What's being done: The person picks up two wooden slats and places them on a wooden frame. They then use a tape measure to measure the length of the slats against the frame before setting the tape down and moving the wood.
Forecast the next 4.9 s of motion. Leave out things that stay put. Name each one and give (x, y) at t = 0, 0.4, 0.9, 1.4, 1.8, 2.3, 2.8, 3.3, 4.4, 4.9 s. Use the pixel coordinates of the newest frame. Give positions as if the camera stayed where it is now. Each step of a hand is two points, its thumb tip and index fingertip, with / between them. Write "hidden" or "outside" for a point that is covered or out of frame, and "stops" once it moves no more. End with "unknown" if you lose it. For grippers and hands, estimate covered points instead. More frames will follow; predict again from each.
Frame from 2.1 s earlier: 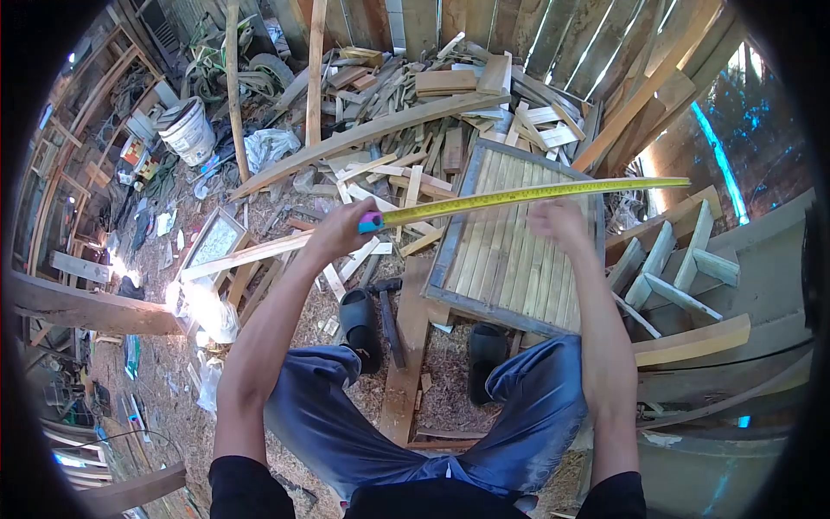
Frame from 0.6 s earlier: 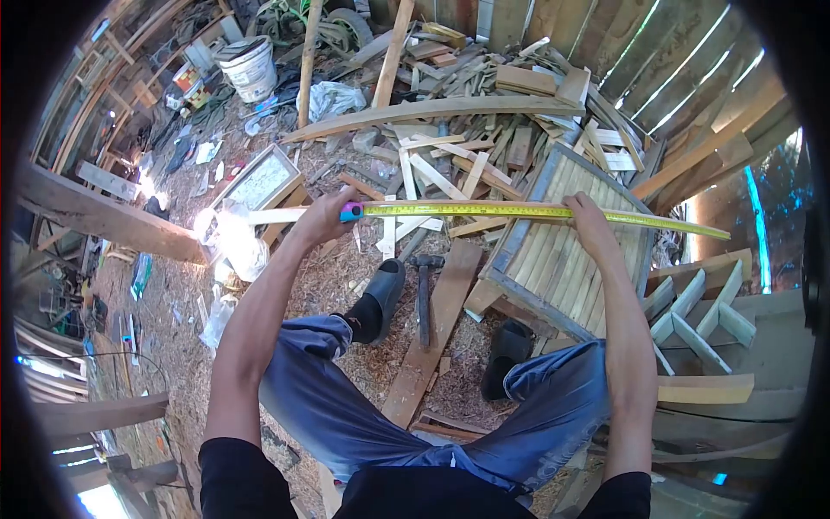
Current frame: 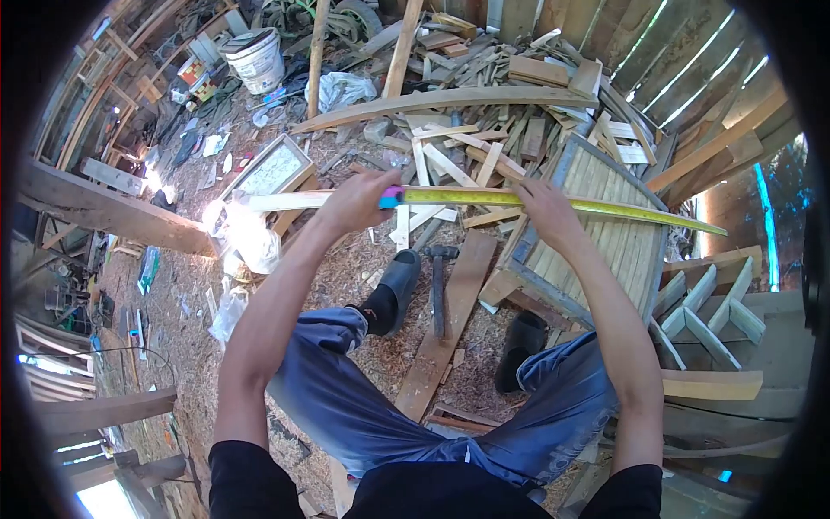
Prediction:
blue and pink tape measure with yellow blade: (390, 197) (329, 185) (319, 182) (324, 178) (296, 174) (312, 178) (283, 173) (294, 175) (393, 172) (384, 179)
pair of long thin wooden slats: (386, 197) (366, 177) (367, 173) (364, 166) (344, 160) (344, 166) (329, 154) (353, 163) (437, 168) (432, 177)
left hand: (387, 207)/(391, 185) (338, 194)/(338, 176) (325, 190)/(323, 171) (328, 186)/(325, 168) (302, 178)/(300, 162) (313, 178)/(311, 167) (288, 171)/(286, 158) (298, 176)/(297, 163) (396, 180)/(393, 161) (385, 185)/(385, 168)
right hand: (534, 204)/(522, 187) (538, 200)/(529, 182) (544, 192)/(536, 171) (560, 188)/(551, 165) (564, 186)/(557, 161) (570, 193)/(563, 169) (581, 193)/(576, 171) (576, 195)/(571, 176) (569, 197)/(563, 179) (557, 201)/(549, 181)

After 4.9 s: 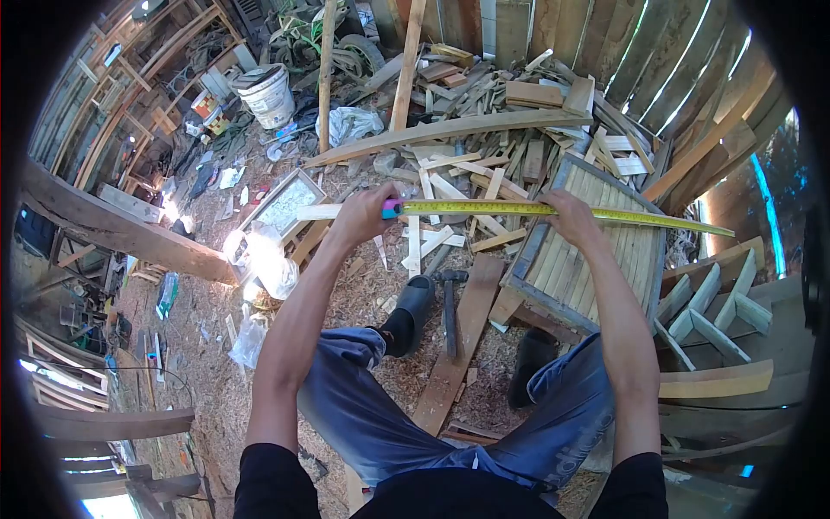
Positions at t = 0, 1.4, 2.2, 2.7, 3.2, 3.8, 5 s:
blue and pink tape measure with yellow blade: (392, 209) (494, 218) (397, 201) (484, 213) (509, 210) (535, 222) (527, 203)
pair of long thin wooden slats: (434, 205) (447, 222) (409, 206) (439, 224) (475, 224) (467, 223) (467, 223)
left hand: (393, 215)/(392, 199) (493, 228)/(498, 206) (399, 212)/(403, 191) (484, 225)/(488, 205) (512, 224)/(522, 204) (547, 216)/(542, 213) (524, 170)/(529, 179)
right hand: (551, 218)/(543, 200) (566, 233)/(562, 219) (564, 226)/(562, 208) (538, 233)/(537, 207) (585, 235)/(588, 226) (592, 202)/(585, 201) (539, 183)/(531, 187)

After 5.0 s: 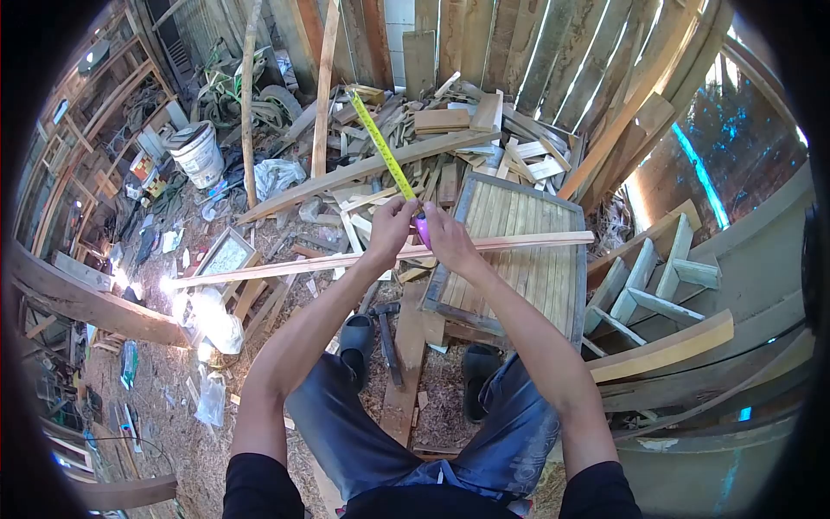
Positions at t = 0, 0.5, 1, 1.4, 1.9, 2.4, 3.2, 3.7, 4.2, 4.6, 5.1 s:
blue and pink tape measure with yellow blade: (421, 230) (420, 235) (474, 251) (473, 238) (450, 243) (442, 247) (401, 254) (404, 252) (401, 250) (399, 249) (384, 244)
pair of long thin wooden slats: (379, 256) (379, 256) (379, 256) (379, 256) (394, 257) (397, 257) (385, 258) (389, 256) (391, 258) (393, 255) (380, 248)
left hand: (414, 199)/(422, 206) (420, 209)/(422, 216) (492, 236)/(484, 244) (488, 252)/(478, 238) (452, 254)/(456, 239) (438, 256)/(441, 241) (408, 263)/(404, 250) (413, 259)/(408, 249) (408, 259)/(407, 247) (406, 259)/(405, 246) (393, 256)/(391, 240)
right hand: (426, 209)/(425, 214) (431, 207)/(433, 211) (530, 208)/(526, 215) (606, 236)/(606, 242) (590, 234)/(592, 236) (589, 233)/(588, 236) (499, 255)/(492, 233) (574, 248)/(566, 231) (589, 258)/(584, 242) (592, 252)/(587, 245) (595, 236)/(593, 230)

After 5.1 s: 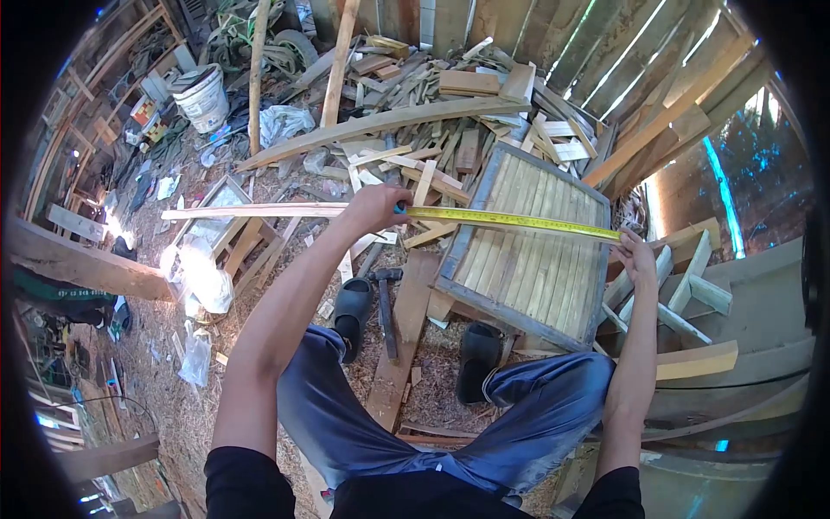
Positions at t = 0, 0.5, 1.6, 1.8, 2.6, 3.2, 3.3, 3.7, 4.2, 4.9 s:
blue and pink tape measure with yellow blade: (399, 209) (398, 205) (394, 199) (397, 205) (458, 226) (481, 223) (476, 220) (471, 217) (471, 217) (472, 182)
pair of long thin wooden slats: (393, 211) (390, 211) (387, 211) (389, 209) (400, 208) (400, 208) (400, 208) (400, 208) (400, 208) (386, 193)
left hand: (407, 223)/(407, 205) (409, 206)/(409, 193) (404, 204)/(400, 182) (403, 221)/(405, 196) (460, 240)/(471, 220) (479, 238)/(497, 211) (470, 239)/(489, 206) (424, 236)/(427, 208) (318, 234)/(307, 209) (358, 196)/(361, 183)
right hand: (622, 235)/(620, 228) (622, 236)/(623, 230) (626, 221)/(633, 229) (613, 220)/(621, 225) (659, 253)/(653, 246) (607, 230)/(614, 215) (590, 224)/(597, 206) (511, 202)/(507, 186) (382, 253)/(387, 226) (457, 200)/(454, 176)

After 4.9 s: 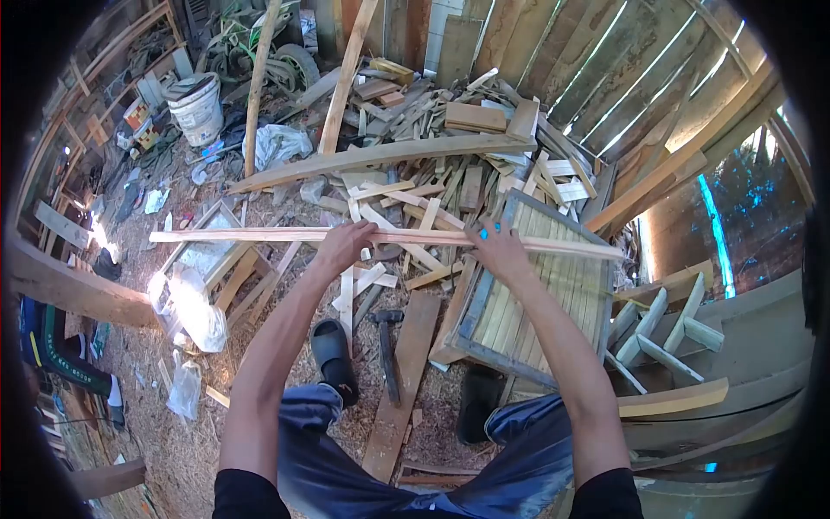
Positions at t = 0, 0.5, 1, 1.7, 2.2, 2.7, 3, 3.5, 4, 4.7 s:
blue and pink tape measure with yellow blade: (490, 236) (491, 209) (499, 215) (499, 215) (499, 215) (499, 215) (499, 215) (499, 215) (499, 215) hidden
pair of long thin wooden slats: (393, 236) (394, 209) (503, 214) (503, 214) (503, 214) (503, 214) (503, 214) (503, 214) (503, 214) hidden
left hand: (370, 244)/(373, 230) (372, 226)/(380, 200) (416, 364)/(418, 331) (423, 363)/(414, 360) (319, 195)/(315, 209) (500, 178)/(487, 189) (322, 313)/(326, 310) outside/(259, 518) outside unknown
right hand: (475, 255)/(472, 229) (480, 228)/(477, 197) (509, 320)/(507, 294) (545, 323)/(544, 305) outside/(708, 514) outside outside unknown

